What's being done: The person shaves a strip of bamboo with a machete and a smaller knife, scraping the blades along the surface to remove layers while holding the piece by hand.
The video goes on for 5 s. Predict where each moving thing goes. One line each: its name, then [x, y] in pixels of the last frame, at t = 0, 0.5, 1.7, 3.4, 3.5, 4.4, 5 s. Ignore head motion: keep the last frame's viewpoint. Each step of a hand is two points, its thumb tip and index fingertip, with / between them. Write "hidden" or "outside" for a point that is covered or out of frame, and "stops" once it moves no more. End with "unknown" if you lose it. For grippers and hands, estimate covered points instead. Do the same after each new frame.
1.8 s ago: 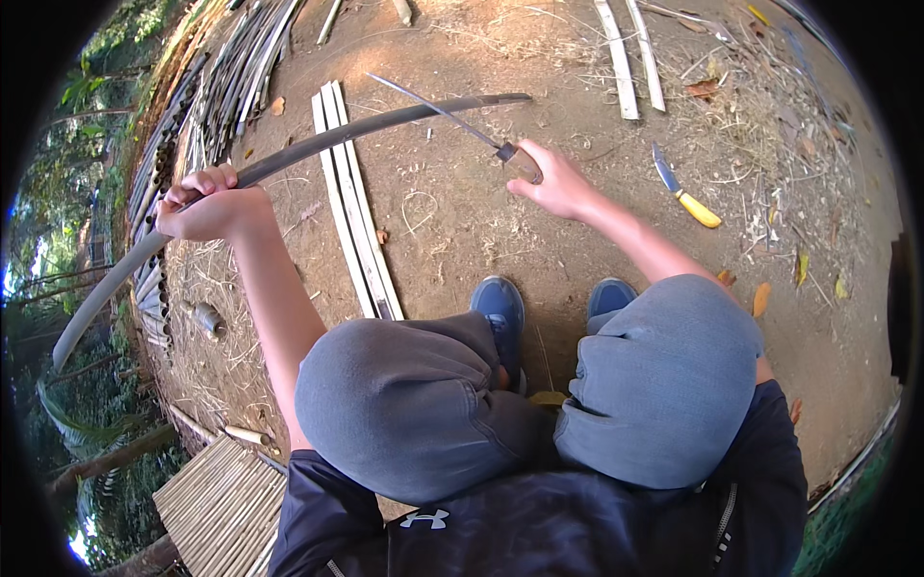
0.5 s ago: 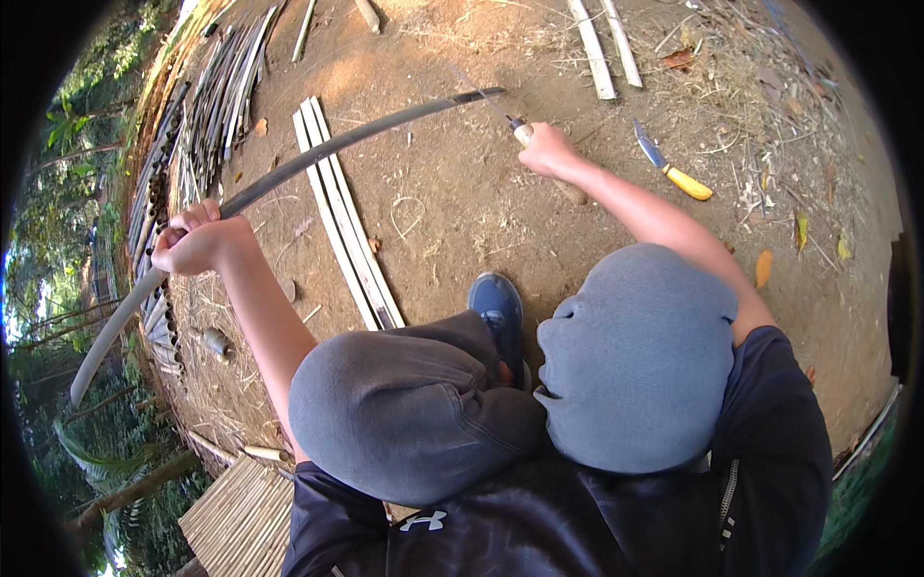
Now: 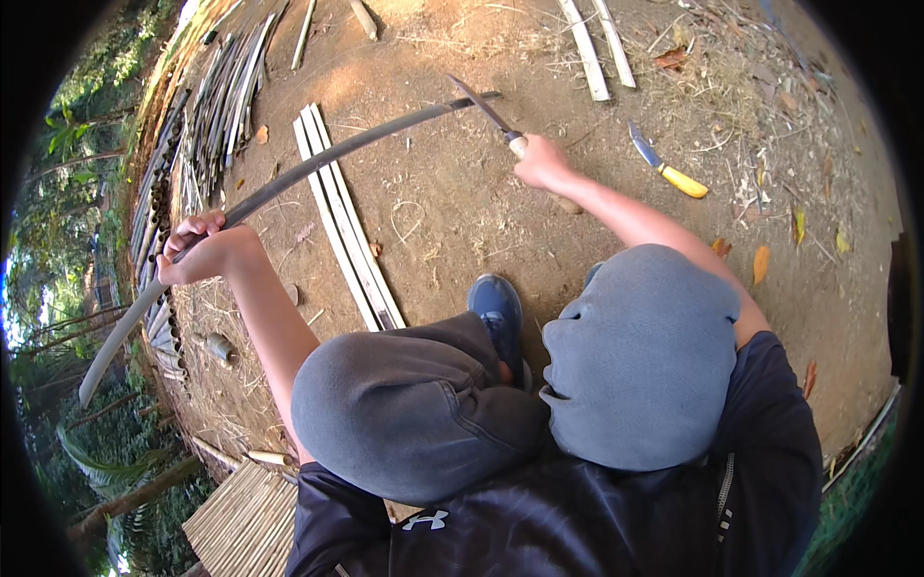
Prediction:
long flat bamboo strip: [277, 185] [260, 164] [279, 169] [285, 166] [287, 163] [190, 201] [145, 277]
wooden-handled machete with perforated blade: [505, 128] [514, 112] [439, 134] [492, 120] [510, 112] [522, 74] [277, 130]
left hand: [158, 261]/[181, 247] [129, 255]/[165, 217] [149, 244]/[164, 236] [154, 235]/[160, 241] [155, 232]/[162, 238] [129, 210]/[153, 202] [83, 325]/[112, 276]
right hand: [522, 164]/[524, 155] [533, 153]/[536, 149] [481, 174]/[478, 162] [522, 156]/[522, 145] [529, 150]/[530, 141] [550, 108]/[555, 102] [349, 201]/[348, 169]

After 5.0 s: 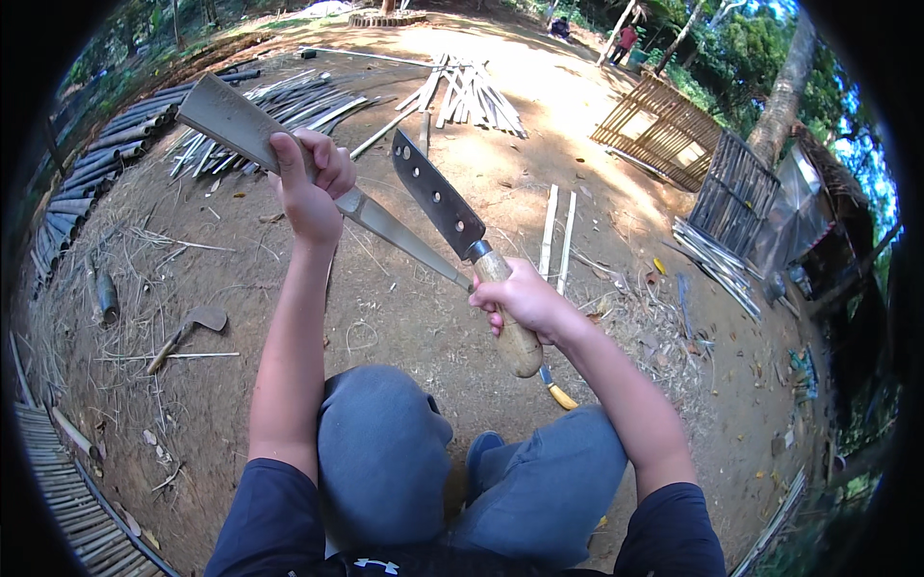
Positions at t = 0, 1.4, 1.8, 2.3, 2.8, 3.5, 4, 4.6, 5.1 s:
long flat bamboo strip: [361, 209] [330, 200] [337, 211] [338, 209] [330, 206] [346, 207] [350, 207] stops
wooden-handled machete with perforated blade: [468, 241] [458, 267] [432, 262] [433, 249] [418, 250] [403, 242] [406, 243] [431, 248] [438, 250]
left hand: [268, 138]/[316, 163] [245, 122]/[294, 105] [226, 124]/[276, 136] [212, 146]/[285, 146] [201, 153]/[280, 163] [202, 141]/[273, 141] [199, 141]/[262, 140] [201, 136]/[272, 135] [205, 136]/[283, 137]
right hand: [472, 300]/[479, 286] [465, 316]/[471, 310] [441, 320]/[445, 313] [449, 319]/[455, 311] [429, 325]/[436, 319] [425, 317]/[425, 302] [429, 318]/[427, 304] [449, 315]/[451, 305] [453, 318]/[454, 309]

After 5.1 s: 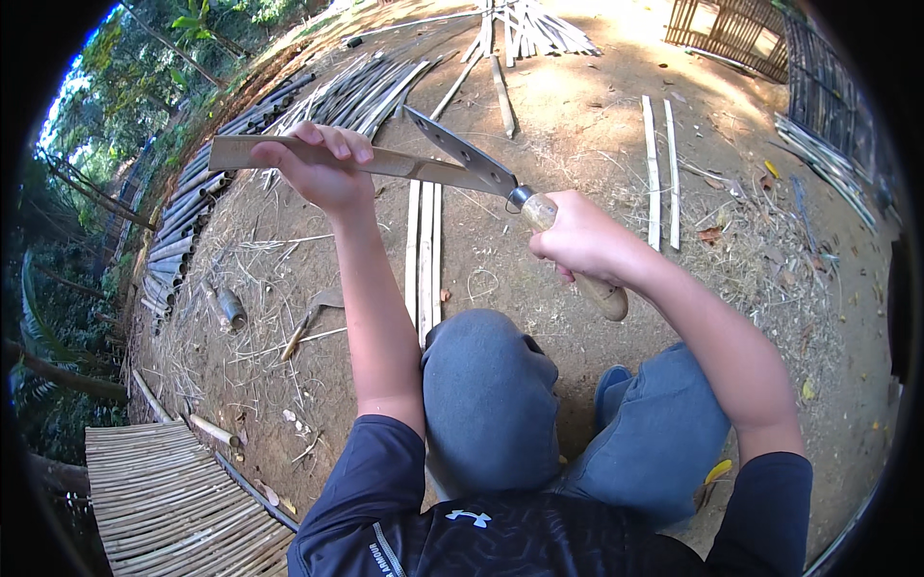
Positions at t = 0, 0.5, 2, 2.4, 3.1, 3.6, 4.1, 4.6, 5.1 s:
wooden-handled machete with perforated blade: [507, 186] [501, 202] [471, 196] [500, 186] [506, 186] [538, 189] [500, 190] [538, 201] [585, 198]
left hand: [247, 162]/[315, 135] [238, 174]/[297, 146] [229, 171]/[287, 143] [229, 176]/[288, 146] [224, 172]/[283, 142] [221, 176]/[281, 146] [219, 184]/[274, 154] [222, 180]/[276, 153] [263, 150]/[311, 136]
right hand: [538, 252]/[539, 242] [544, 256]/[545, 247] [520, 252]/[520, 244] [530, 245]/[528, 237] [543, 230]/[544, 231] [559, 230]/[561, 227] [541, 233]/[540, 229] [558, 232]/[563, 236] [591, 228]/[595, 232]

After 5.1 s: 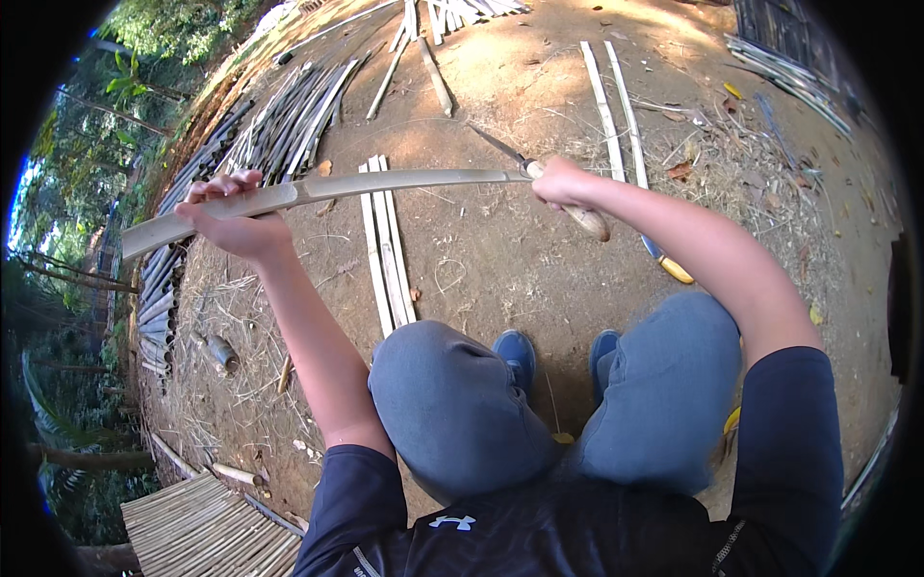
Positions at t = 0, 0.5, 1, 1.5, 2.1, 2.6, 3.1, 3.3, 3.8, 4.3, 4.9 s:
long flat bamboo strip: [318, 189] [331, 194] [341, 200] [349, 200] [353, 203] [357, 206] [356, 208] [346, 208] [323, 212] stops
wooden-handled machete with perforated blade: [525, 164] [417, 189] [429, 205] [456, 190] [474, 192] [480, 194] [471, 197] [501, 195] [520, 187] [521, 185] [550, 196]
left hand: [171, 223]/[210, 193] [207, 207]/[253, 201] [203, 221]/[246, 215] [203, 223]/[245, 221] [203, 230]/[242, 226] [205, 235]/[241, 237] [205, 238]/[240, 239] [205, 239]/[238, 237] [219, 223]/[251, 227] stops
right hand: [538, 195]/[544, 198] [485, 228]/[475, 223] [498, 240]/[490, 233] [492, 232]/[490, 227] [502, 228]/[501, 223] [505, 228]/[505, 224] [507, 229]/[507, 223] [519, 226]/[520, 224] [539, 214]/[541, 211] [542, 211]/[545, 210] [561, 215]/[564, 216]

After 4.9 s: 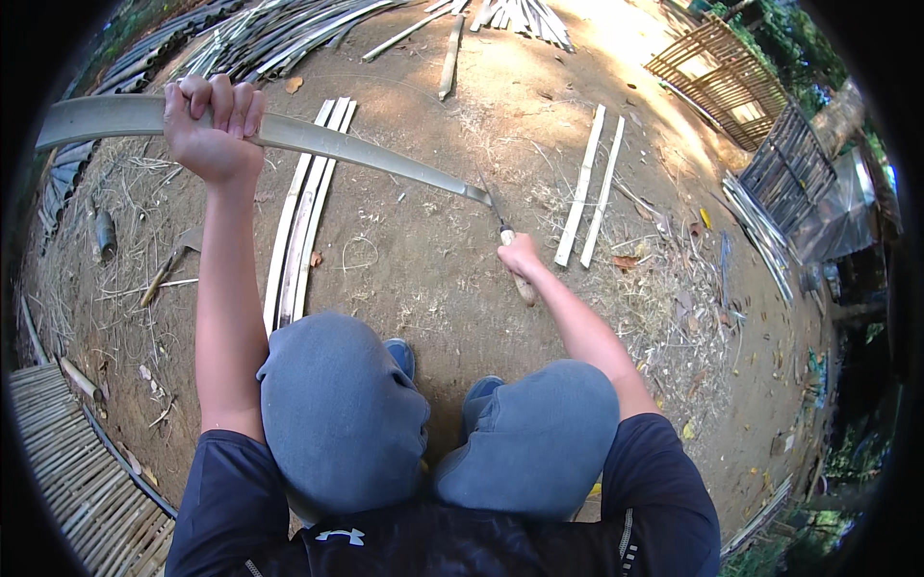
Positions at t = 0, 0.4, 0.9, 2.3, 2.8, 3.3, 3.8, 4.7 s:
long flat bamboo strip: [300, 136] [302, 117] [279, 36] [305, 101] [292, 119] [258, 95] [273, 111] [271, 109]
wooden-handled machete with perforated blade: [504, 226] [532, 215] [532, 153] [463, 188] [378, 178] [462, 188] [459, 197] [422, 180]
left hand: [172, 84]/[200, 105] [167, 73]/[241, 82] unknown
right hand: [504, 249]/[506, 251] [524, 242]/[529, 243] [522, 195]/[532, 195] [453, 251]/[452, 253] [415, 253]/[419, 241] [466, 241]/[469, 244] [464, 250]/[467, 250] [430, 247]/[436, 223]

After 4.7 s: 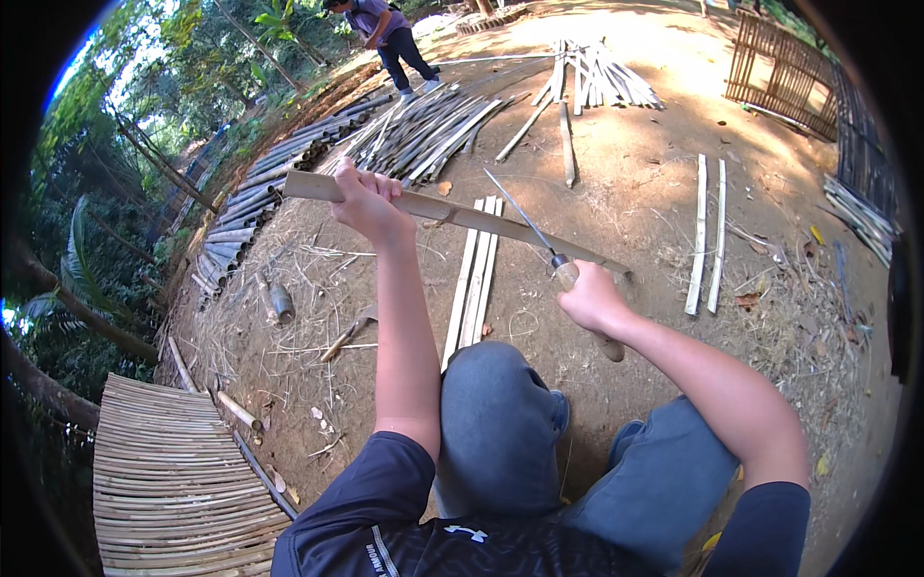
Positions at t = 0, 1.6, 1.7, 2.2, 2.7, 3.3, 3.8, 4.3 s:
long flat bamboo strip: [450, 213] [453, 212] [452, 212] [450, 217] [456, 214] [474, 205] [503, 205] [501, 211]
wooden-handled machete with perforated blade: [552, 251] [543, 249] [566, 251] [561, 253] [584, 260] [571, 245] [594, 251] [613, 264]
left hand: [344, 158]/[354, 186] [338, 155]/[346, 182] [340, 158]/[348, 183] [339, 164]/[349, 189] [340, 160]/[350, 184] [353, 137]/[369, 165] [377, 145]/[406, 155] [369, 143]/[397, 165]
right hand: [564, 296]/[567, 281] [567, 290]/[570, 283] [576, 292]/[580, 285] [576, 293]/[580, 289] [588, 296]/[593, 296] [581, 290]/[586, 289] [595, 287]/[598, 293] [602, 294]/[603, 299]

